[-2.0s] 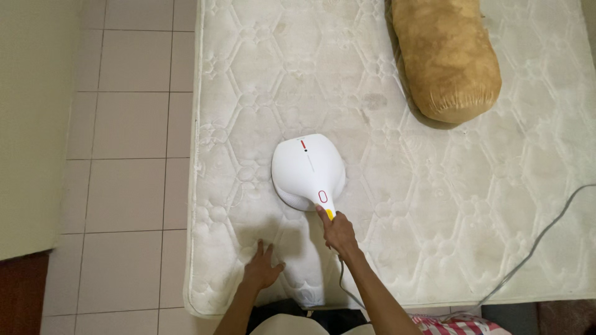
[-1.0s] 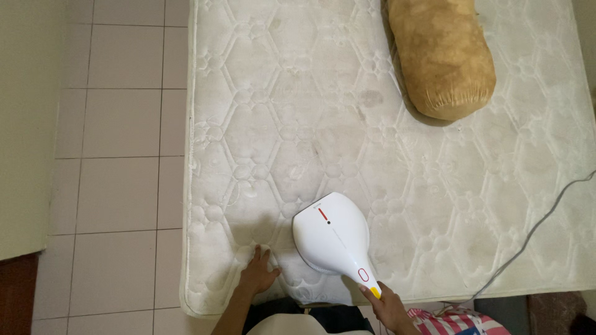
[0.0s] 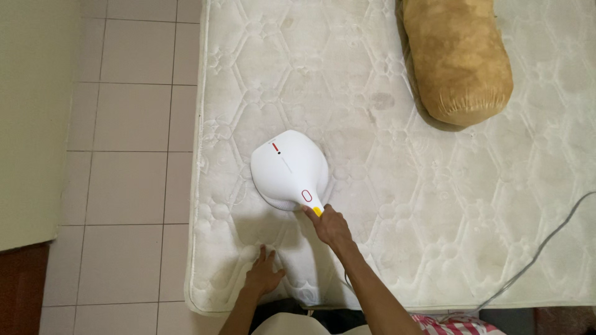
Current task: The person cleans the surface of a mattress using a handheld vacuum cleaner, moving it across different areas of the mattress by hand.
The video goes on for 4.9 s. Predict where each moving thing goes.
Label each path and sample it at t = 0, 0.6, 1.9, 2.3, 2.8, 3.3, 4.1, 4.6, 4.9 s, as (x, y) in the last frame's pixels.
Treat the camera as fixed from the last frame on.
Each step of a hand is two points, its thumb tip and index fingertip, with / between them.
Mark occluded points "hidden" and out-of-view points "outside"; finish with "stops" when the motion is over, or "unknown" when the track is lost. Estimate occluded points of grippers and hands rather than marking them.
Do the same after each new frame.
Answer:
white handheld mattress vacuum: (291, 171) (302, 193) (324, 222) (315, 188) (302, 152) (320, 161) (352, 215) (351, 195) (350, 169)
left hand: (283, 273)/(272, 251) (282, 271)/(271, 251) (281, 270)/(270, 250) (280, 271)/(269, 251) (277, 270)/(265, 250) (273, 267)/(262, 250) (275, 258)/(268, 242) (293, 264)/(283, 239) (293, 265)/(283, 243)
right hand: (304, 206)/(325, 219) (325, 241)/(340, 246) (346, 274)/(353, 282) (330, 233)/(337, 248) (322, 180)/(338, 195) (349, 195)/(363, 210) (368, 270)/(370, 278) (357, 239)/(353, 257) (357, 206)/(355, 228)

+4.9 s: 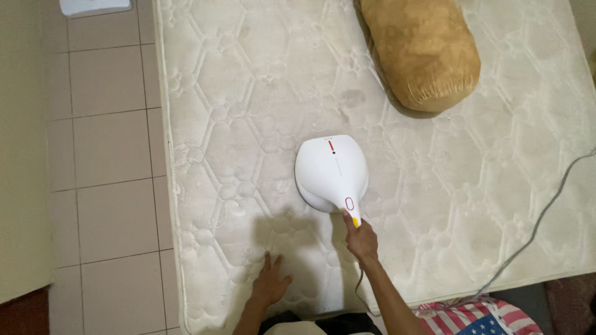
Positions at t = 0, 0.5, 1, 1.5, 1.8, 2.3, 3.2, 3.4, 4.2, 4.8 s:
white handheld mattress vacuum: (332, 174) (318, 140) (331, 168) (360, 217) (360, 216) (356, 189) (350, 137) (355, 144) (387, 213) (392, 207)
left hand: (291, 278)/(280, 256) (289, 278)/(276, 258) (288, 283)/(271, 267) (299, 279)/(284, 261) (312, 271)/(300, 250) (315, 275)/(301, 253) (311, 276)/(297, 257) (312, 276)/(298, 256) (320, 272)/(307, 253) (336, 278)/(321, 257)
right hand: (344, 211)/(347, 232) (338, 168)/(350, 188) (359, 203)/(374, 219) (395, 264)/(402, 278) (388, 261)/(393, 272) (366, 231)/(362, 253) (360, 165)/(365, 185) (371, 174)/(379, 193) (408, 263)/(408, 274) (401, 251)/(396, 266)

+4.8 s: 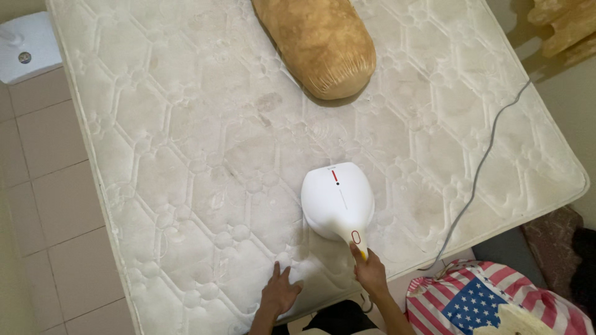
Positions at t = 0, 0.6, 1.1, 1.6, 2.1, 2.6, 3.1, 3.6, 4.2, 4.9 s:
white handheld mattress vacuum: (338, 202) (332, 162) (328, 135) (341, 163) (357, 199) (354, 184) (347, 149) (342, 130) (363, 176) (374, 211)
left hand: (301, 284)/(286, 266) (301, 283)/(284, 265) (301, 278)/(282, 261) (300, 276)/(281, 258) (318, 276)/(302, 251) (324, 279)/(304, 254) (322, 280)/(304, 257) stops
right hand: (351, 244)/(355, 260) (340, 191)/(339, 211) (343, 157)/(352, 178) (362, 200)/(373, 217) (375, 245)/(382, 257) (362, 222)/(363, 238) (354, 175)/(355, 198) (356, 150)/(368, 166) (386, 211)/(393, 224) (395, 253)/(401, 264)

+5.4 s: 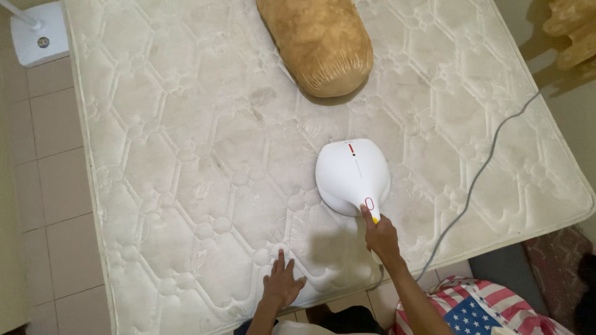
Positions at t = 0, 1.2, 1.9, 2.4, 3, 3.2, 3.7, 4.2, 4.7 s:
white handheld mattress vacuum: (353, 178) (355, 217) (346, 205) (321, 160) (319, 176) (323, 196) (334, 225) (324, 213) (290, 173)
left hand: (303, 282)/(290, 260) (297, 291)/(285, 270) (297, 291)/(285, 272) (294, 290)/(282, 272) (287, 298)/(275, 282) (286, 298)/(275, 281) (286, 300)/(275, 283) (283, 304)/(272, 283) (278, 303)/(267, 286)
right hand: (363, 207)/(367, 229) (369, 267)/(378, 280) (356, 248)/(373, 256) (326, 186)/(348, 200) (324, 213)/(339, 224) (331, 239)/(347, 244) (351, 273)/(361, 283) (337, 255)/(355, 261) (298, 205)/(319, 216)

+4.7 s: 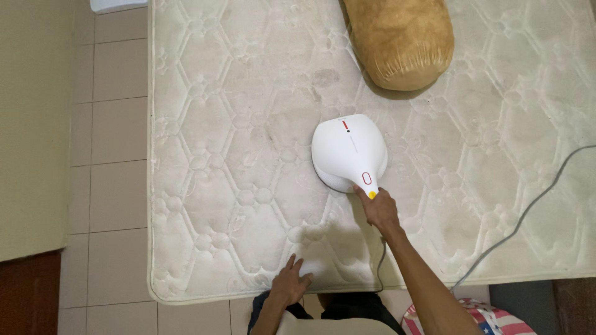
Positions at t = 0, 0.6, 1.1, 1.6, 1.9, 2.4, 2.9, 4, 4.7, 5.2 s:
white handheld mattress vacuum: (349, 154) (344, 154) (353, 207) (360, 227) (353, 217) (330, 174) (315, 142) (336, 220) (322, 197) (306, 153)
left hand: (311, 277)/(300, 260) (302, 279)/(290, 263) (301, 282)/(291, 265) (299, 285)/(289, 266) (296, 288)/(288, 267) (283, 275)/(276, 262) (277, 280)/(269, 266) (274, 277)/(267, 263) (276, 275)/(260, 247) (277, 274)/(263, 249)
right hand: (354, 186)/(369, 202) (343, 187)/(357, 202) (362, 253)/(377, 261) (373, 275)/(386, 281) (368, 264)/(379, 268) (334, 211)/(345, 222) (318, 169)/(333, 182) (350, 269)/(363, 274) (328, 238)/(342, 243) (310, 182)/(324, 197)

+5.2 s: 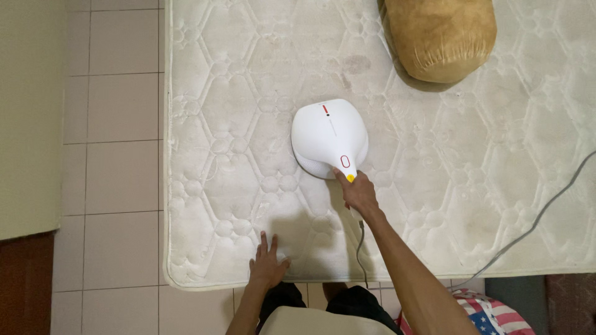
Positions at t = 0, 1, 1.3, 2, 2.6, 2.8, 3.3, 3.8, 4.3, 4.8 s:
white handheld mattress vacuum: (330, 140) (337, 185) (344, 212) (336, 205) (320, 162) (318, 148) (319, 144) (327, 196) (336, 216) (323, 194)
left hand: (289, 261)/(274, 236) (288, 262)/(276, 238) (289, 261)/(276, 238) (288, 260)/(276, 239) (283, 256)/(271, 240) (280, 260)/(269, 241) (277, 264)/(266, 244) (276, 267)/(265, 247) (273, 269)/(263, 248) (271, 264)/(260, 246)
right hand: (334, 170)/(345, 186) (349, 231)/(358, 241) (362, 265)/(373, 265) (348, 252)/(362, 260) (321, 200)/(337, 212) (320, 182)/(338, 195) (321, 180)/(338, 191) (338, 244)/(350, 254) (349, 263)/(359, 270) (332, 235)/(342, 246)

